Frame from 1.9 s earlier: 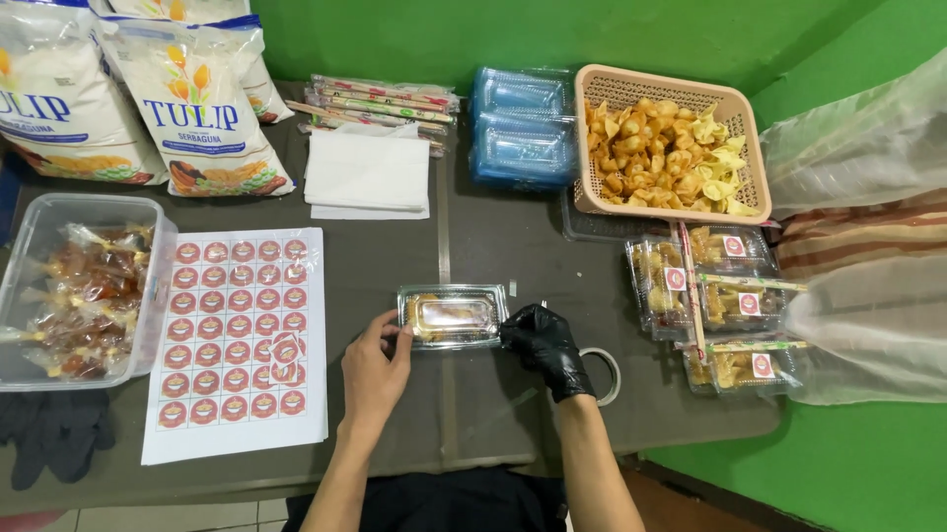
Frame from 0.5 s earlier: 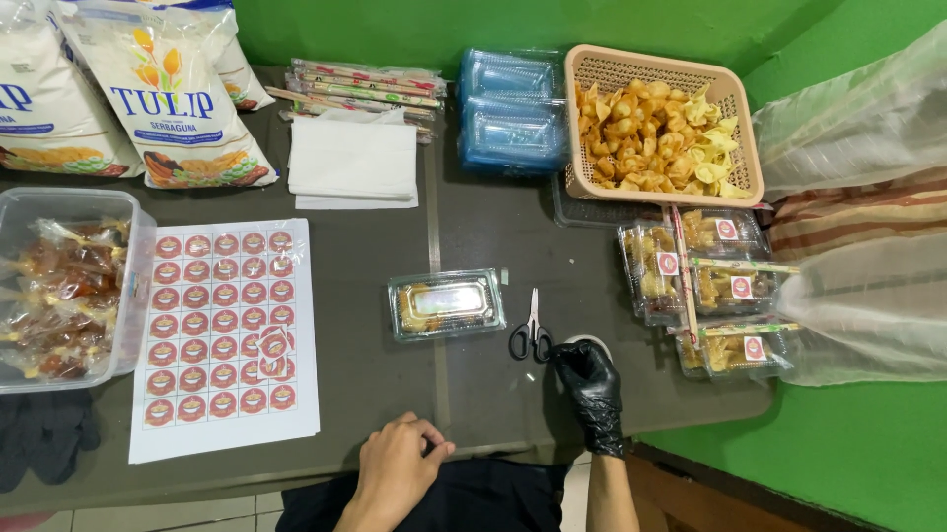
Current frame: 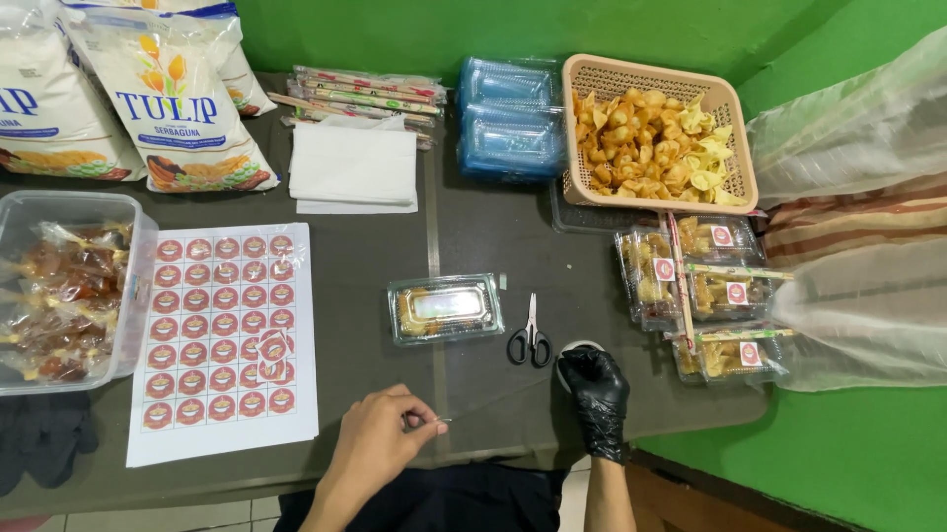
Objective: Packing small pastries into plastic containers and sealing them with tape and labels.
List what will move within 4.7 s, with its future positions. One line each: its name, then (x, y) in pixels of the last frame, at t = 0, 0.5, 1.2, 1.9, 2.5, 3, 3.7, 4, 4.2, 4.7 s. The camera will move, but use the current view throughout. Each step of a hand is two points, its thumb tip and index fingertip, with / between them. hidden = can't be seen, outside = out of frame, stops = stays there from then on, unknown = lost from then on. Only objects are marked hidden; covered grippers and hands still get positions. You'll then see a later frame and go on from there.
left hand: (446, 427)/(436, 431) (461, 446)/(447, 449) (438, 446)/(424, 447) (411, 420)/(405, 421) (415, 397)/(425, 402) (405, 396)/(426, 389) (416, 397)/(421, 397) (419, 397)/(422, 390) (420, 394)/(424, 386) (421, 392)/(426, 382)
right hand: (562, 363)/(569, 353) (571, 350)/(575, 342) (629, 351)/(623, 340) (604, 362)/(607, 350) (469, 399)/(466, 365) (453, 397)/(439, 369) (459, 388)/(449, 359) (529, 342)/(537, 338) (518, 343)/(536, 342) (545, 343)/(538, 333)

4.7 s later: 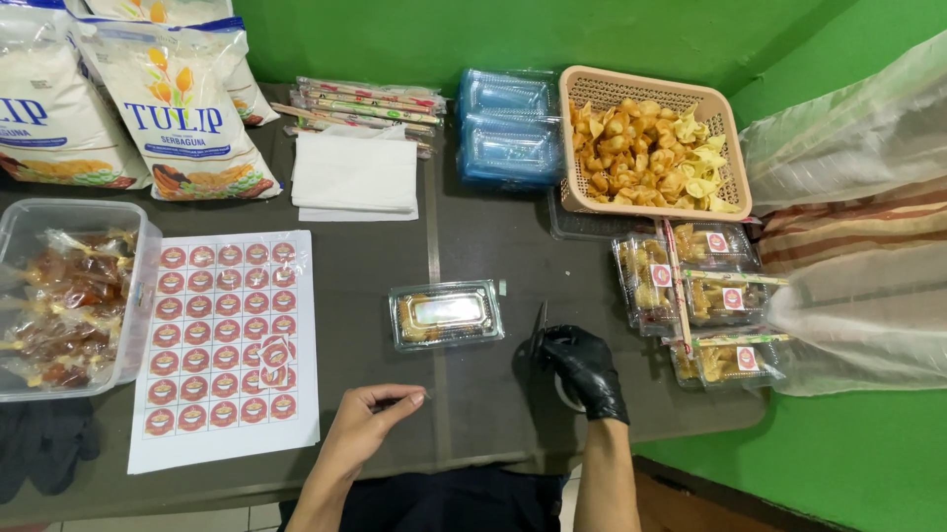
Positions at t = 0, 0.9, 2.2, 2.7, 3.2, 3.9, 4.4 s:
black-handled scissors: (539, 334) (438, 432) (411, 451) (477, 366) (536, 316) stops
left hand: (422, 398)/(427, 389) (419, 399)/(421, 385) (387, 392)/(383, 369) (377, 396)/(371, 363) (381, 398)/(384, 364) (401, 410)/(409, 369) (416, 376)/(397, 350)
right hand: (544, 349)/(537, 340) (431, 444)/(416, 435) (427, 474)/(401, 458) (474, 383)/(472, 359) (530, 326)/(534, 317) (425, 402)/(420, 353) (422, 375)/(425, 338)

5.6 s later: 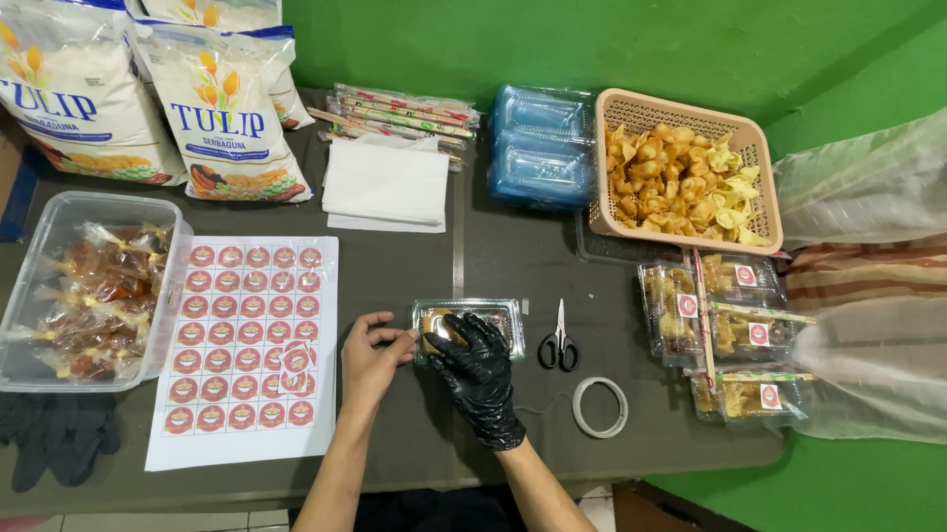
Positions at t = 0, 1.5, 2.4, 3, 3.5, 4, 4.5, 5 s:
red round-logo label: (296, 359) (296, 359) (296, 359) (296, 359) (296, 359) (294, 359) (296, 342) (427, 361)
red round-logo label: (293, 381) (293, 381) (293, 381) (293, 381) (293, 381) (282, 370) (270, 359) (398, 372)
left hand: (416, 332)/(394, 319) (417, 333)/(416, 333) (416, 339)/(415, 342) (357, 349)/(358, 347) (301, 375)/(274, 349) (292, 376)/(277, 354) (261, 370)/(255, 363) (401, 378)/(386, 352)
right hand: (429, 351)/(428, 336) (432, 352)/(429, 337) (519, 337)/(527, 314) (549, 343)/(555, 325) (361, 380)/(343, 357) (313, 345)/(285, 330) (320, 329)/(319, 318) (446, 364)/(446, 342)

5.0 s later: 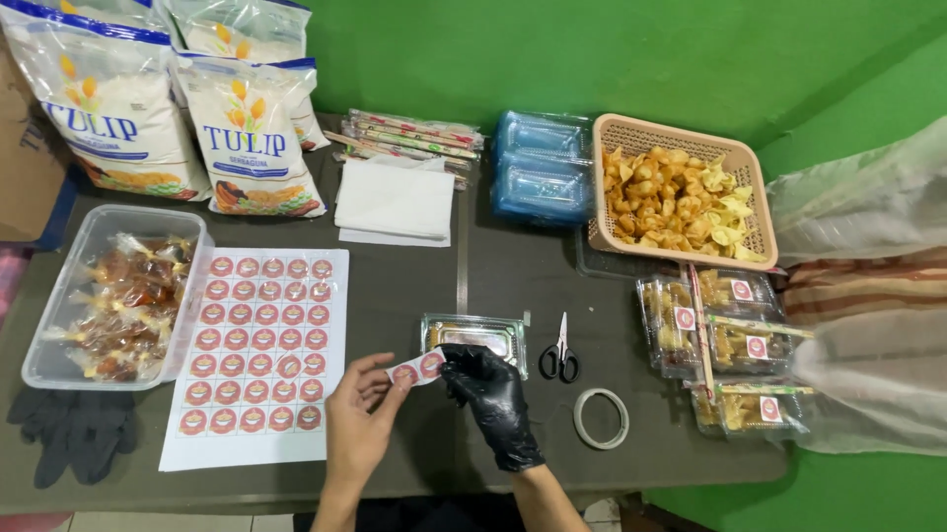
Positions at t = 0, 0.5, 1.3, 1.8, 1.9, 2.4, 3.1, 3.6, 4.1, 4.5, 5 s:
black-handled scissors: (561, 352) (563, 349) (570, 343) (553, 330) (546, 340) (491, 377) stops
red round-logo label: (432, 365) (488, 360) (469, 332) (462, 326) (468, 317) (494, 330) (495, 335) (490, 335) (493, 340) stops
red round-logo label: (404, 375) (458, 366) (444, 340) (437, 335) (443, 328) (466, 336) (465, 343) stops
left hand: (408, 381)/(393, 357) (463, 373)/(441, 369) (453, 346)/(451, 328) (445, 337)/(443, 321) (451, 329)/(450, 315) (476, 337)/(457, 313) (474, 342)/(453, 333) (471, 340)/(445, 336) (474, 346)/(448, 338) stops
right hand: (450, 368)/(450, 347) (557, 358)/(573, 346) (560, 366)/(566, 338) (542, 360)/(553, 327) (534, 362)/(539, 330) (489, 384)/(476, 365) (488, 386)/(477, 366) stops

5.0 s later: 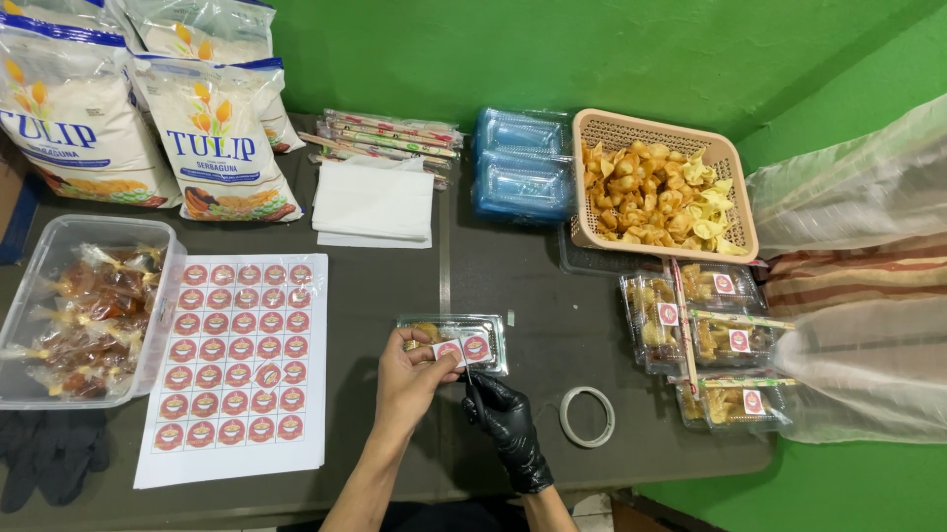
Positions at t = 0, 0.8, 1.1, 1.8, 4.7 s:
black-handled scissors: (471, 383) (464, 378) (465, 384) (545, 339) hidden
red round-logo label: (448, 353) (439, 353) (422, 347) (318, 349) (270, 376)
left hand: (458, 355)/(431, 344) (447, 353)/(426, 345) (428, 348)/(408, 340) (322, 353)/(293, 350) (458, 421)/(445, 410)
right hand: (468, 397)/(465, 371) (462, 395)/(458, 371) (468, 393)/(447, 378) (531, 358)/(539, 329) unknown

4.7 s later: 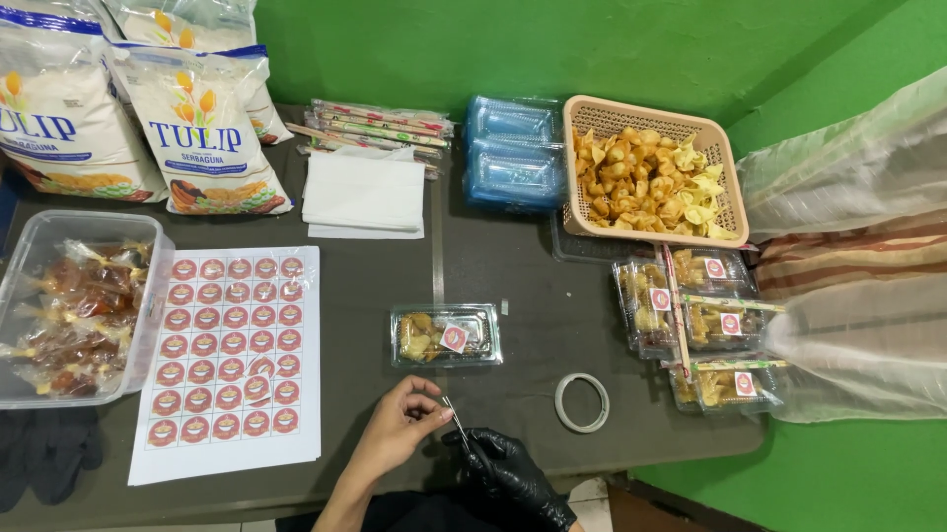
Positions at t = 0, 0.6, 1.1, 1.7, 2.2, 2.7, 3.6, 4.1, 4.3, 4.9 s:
black-handled scissors: hidden (452, 458) (516, 360) (526, 335) stops
left hand: (452, 410)/(439, 400) (427, 396)/(422, 392) (419, 398)/(421, 375) (446, 403)/(439, 377) (456, 396)/(454, 372) (452, 340)/(450, 339) (444, 345)/(451, 342) stops

